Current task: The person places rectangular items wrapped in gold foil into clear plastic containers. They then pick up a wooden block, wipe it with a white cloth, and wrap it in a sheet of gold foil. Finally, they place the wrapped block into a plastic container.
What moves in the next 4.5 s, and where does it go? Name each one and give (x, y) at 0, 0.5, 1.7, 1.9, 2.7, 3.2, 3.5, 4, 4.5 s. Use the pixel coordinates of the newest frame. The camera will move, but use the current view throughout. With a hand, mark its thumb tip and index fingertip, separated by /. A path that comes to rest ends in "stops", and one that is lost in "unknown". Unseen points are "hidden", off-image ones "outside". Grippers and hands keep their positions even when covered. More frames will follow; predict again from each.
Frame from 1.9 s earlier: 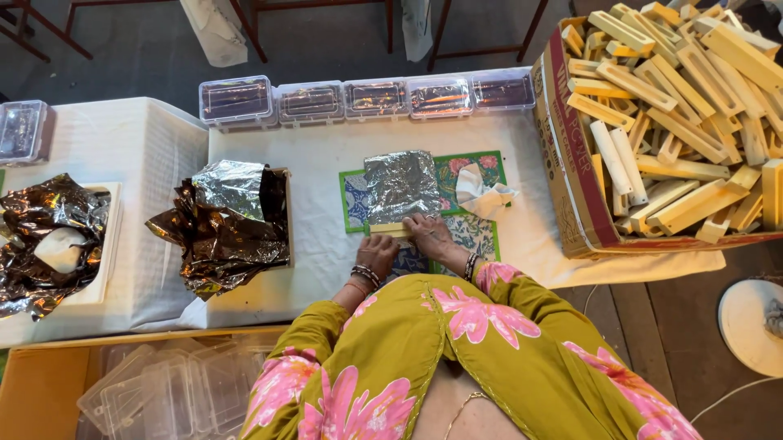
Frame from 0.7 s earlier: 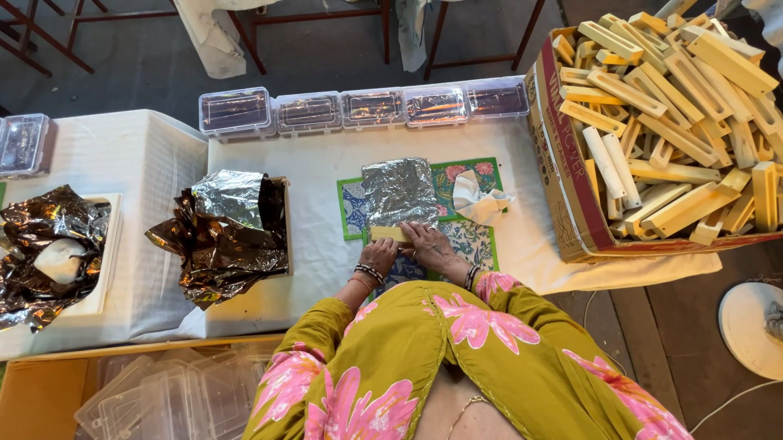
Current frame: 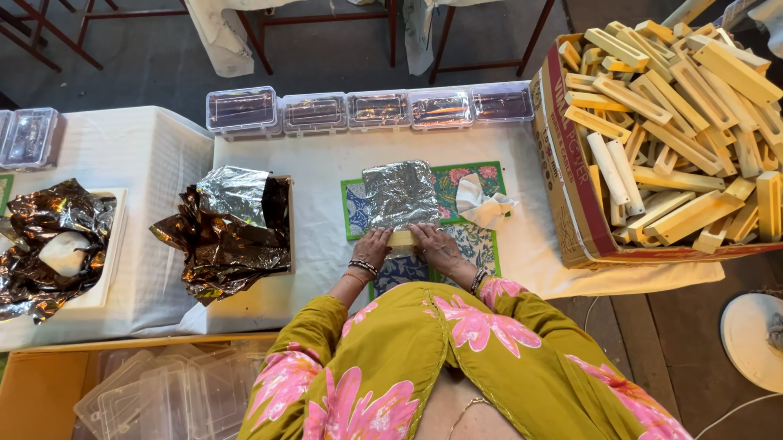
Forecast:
left hand: (390, 247)/(391, 227) (390, 250)/(387, 223) (393, 250)/(396, 242) (392, 249)/(395, 240) (391, 243)/(396, 235) (395, 257)/(397, 239) (395, 249)/(399, 242) (392, 230)/(394, 230) (404, 245)/(408, 232)
right hand: (416, 247)/(410, 222) (417, 246)/(426, 218) (423, 261)/(418, 227) (425, 245)/(417, 227) (427, 240)/(418, 229) (428, 243)/(420, 234) (434, 243)/(424, 238) (437, 229)/(421, 229) (442, 234)/(425, 233)

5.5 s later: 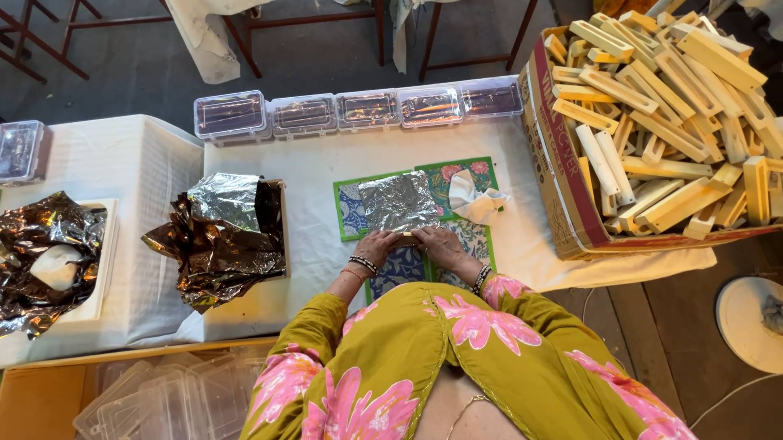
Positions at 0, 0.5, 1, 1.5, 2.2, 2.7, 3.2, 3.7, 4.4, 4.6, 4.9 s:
left hand: (393, 247)/(400, 234) (386, 245)/(401, 232) (384, 242)/(400, 227) (384, 235)/(390, 227) (386, 245)/(390, 229) (402, 239)/(398, 201) (391, 239)/(394, 231) (392, 239)/(395, 232) (391, 240)/(392, 227) (389, 238)/(391, 221) (396, 248)/(391, 233)
right hand: (419, 247)/(412, 230) (425, 243)/(413, 229) (423, 232)/(408, 224) (417, 229)/(414, 220) (416, 241)/(412, 222) (420, 237)/(411, 229) (419, 238)/(410, 228) (425, 237)/(410, 232) (416, 243)/(410, 229) stops

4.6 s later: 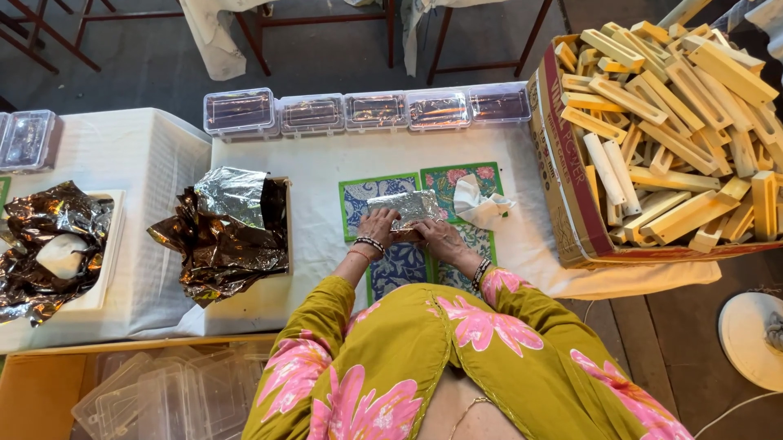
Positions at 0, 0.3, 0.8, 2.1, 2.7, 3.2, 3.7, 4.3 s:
gold and silver foil sheet: (405, 213) (402, 210) (402, 213) (401, 215) (403, 215) (402, 218) (396, 192) (409, 130)
left hand: (395, 236)/(397, 218) (400, 246)/(396, 230) (390, 232)/(399, 219) (388, 231)/(395, 217) (387, 222)/(391, 218) (387, 232)/(390, 216) (388, 198)/(363, 166) (392, 147)/(390, 133)
right hand: (422, 240)/(413, 224) (423, 240)/(414, 222) (426, 226)/(411, 218) (425, 224)/(410, 215) (425, 220)/(411, 211) (420, 226)/(411, 213) (431, 204)/(415, 192) (438, 153)/(433, 132)

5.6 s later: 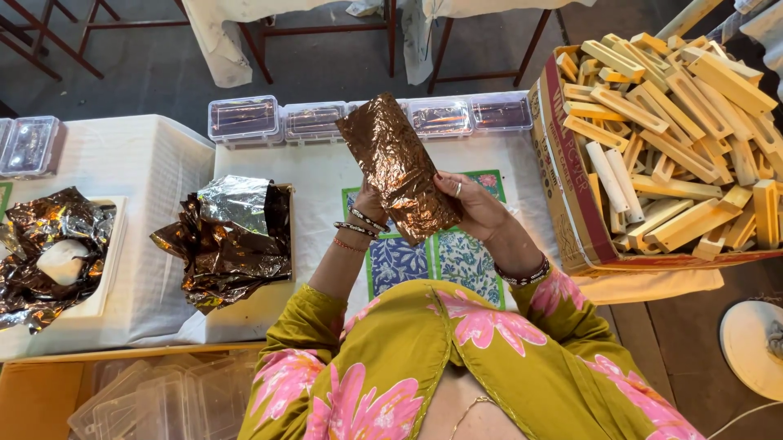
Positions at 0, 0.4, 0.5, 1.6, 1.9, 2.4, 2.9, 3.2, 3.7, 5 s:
gold and silver foil sheet: (398, 167) (392, 141) (396, 136) (396, 139) (375, 153) (387, 158) (400, 177) (397, 179) (397, 173) (414, 187)
left hand: (395, 174)/(400, 155) (393, 152)/(391, 143) (393, 147)/(390, 138) (398, 154)/(391, 144) (389, 170)/(382, 164) (376, 156)/(387, 150) (393, 190)/(396, 143) (394, 180)/(392, 150) (394, 169)/(389, 161) (382, 192)/(368, 185)
right hand: (440, 176)/(418, 179) (459, 172)/(439, 145) (430, 199)/(436, 139) (439, 172)/(431, 151) (403, 198)/(393, 177) (419, 198)/(403, 177) (441, 190)/(429, 168) (434, 192)/(423, 179) (417, 208)/(424, 170) (442, 208)/(444, 182)

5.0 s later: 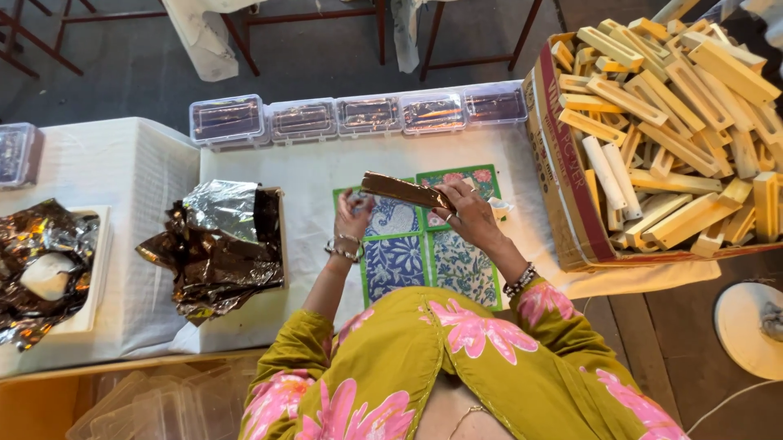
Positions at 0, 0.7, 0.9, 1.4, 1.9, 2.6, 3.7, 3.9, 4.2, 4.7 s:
gold and silver foil sheet: (405, 192) (420, 151) (418, 150) (420, 150) (425, 158) stops
left hand: (372, 197)/(357, 189) (379, 266)/(369, 223) (379, 266)/(369, 223) (381, 267)/(370, 224) (381, 268)/(370, 224) (382, 268)/(372, 224) (266, 254)/(235, 244) (267, 239)/(227, 230) (269, 228)/(251, 228) (324, 242)/(310, 225)
right hand: (435, 214)/(435, 187) (439, 169)/(445, 152) (437, 168)/(444, 153) (433, 173)/(450, 145) (416, 252)/(418, 222) (419, 253)/(416, 225) (419, 254)/(416, 226) (421, 255)/(417, 226) (421, 254)/(417, 227) (547, 160)/(560, 146)

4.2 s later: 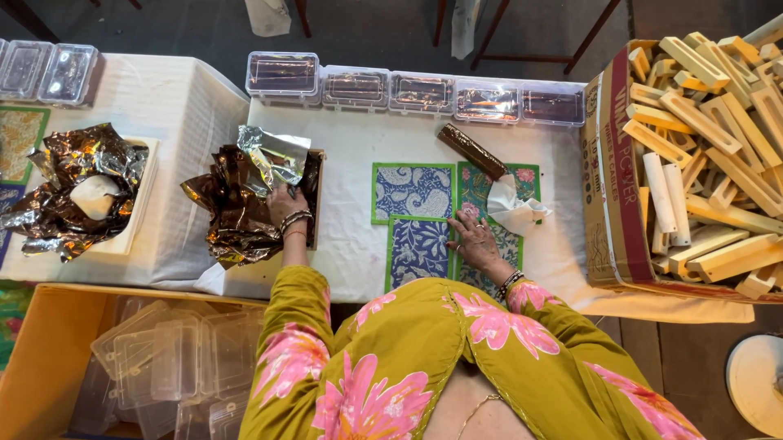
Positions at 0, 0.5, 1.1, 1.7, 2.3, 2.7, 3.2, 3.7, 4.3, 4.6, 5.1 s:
white block: (658, 192) (658, 192) (666, 180) (687, 125) (504, 135) (696, 169) hidden hidden hidden (688, 218) (688, 218)
yellow slotted wooden block: (657, 143) (657, 143) (657, 143) (653, 136) (443, 171) (390, 208) (396, 210) (393, 213) (404, 220) (420, 209) (422, 217)
cream slotted wooden block: (699, 123) (699, 123) (699, 123) (699, 123) (699, 123) (699, 123) (692, 120) (673, 123) (677, 121) (498, 167) (410, 206)
left hand: (303, 191)/(285, 187) (355, 215)/(344, 195) (410, 270)/(416, 238) (438, 220)/(441, 201) (441, 152)/(449, 151) (386, 183)/(393, 187) (396, 190)/(400, 192) (384, 192)/(397, 194) (397, 203)/(403, 207) (417, 187)/(420, 195) (425, 198)/(422, 200)
right hand: (448, 245)/(449, 217) (601, 173)/(617, 161) (649, 204)/(688, 196) (637, 158)/(640, 144) (496, 170)/(490, 162) (672, 192)/(699, 195) (662, 137)/(678, 121) (692, 136)/(680, 146) (684, 147)/(693, 146) (510, 187)/(511, 172) (435, 226)/(433, 218)

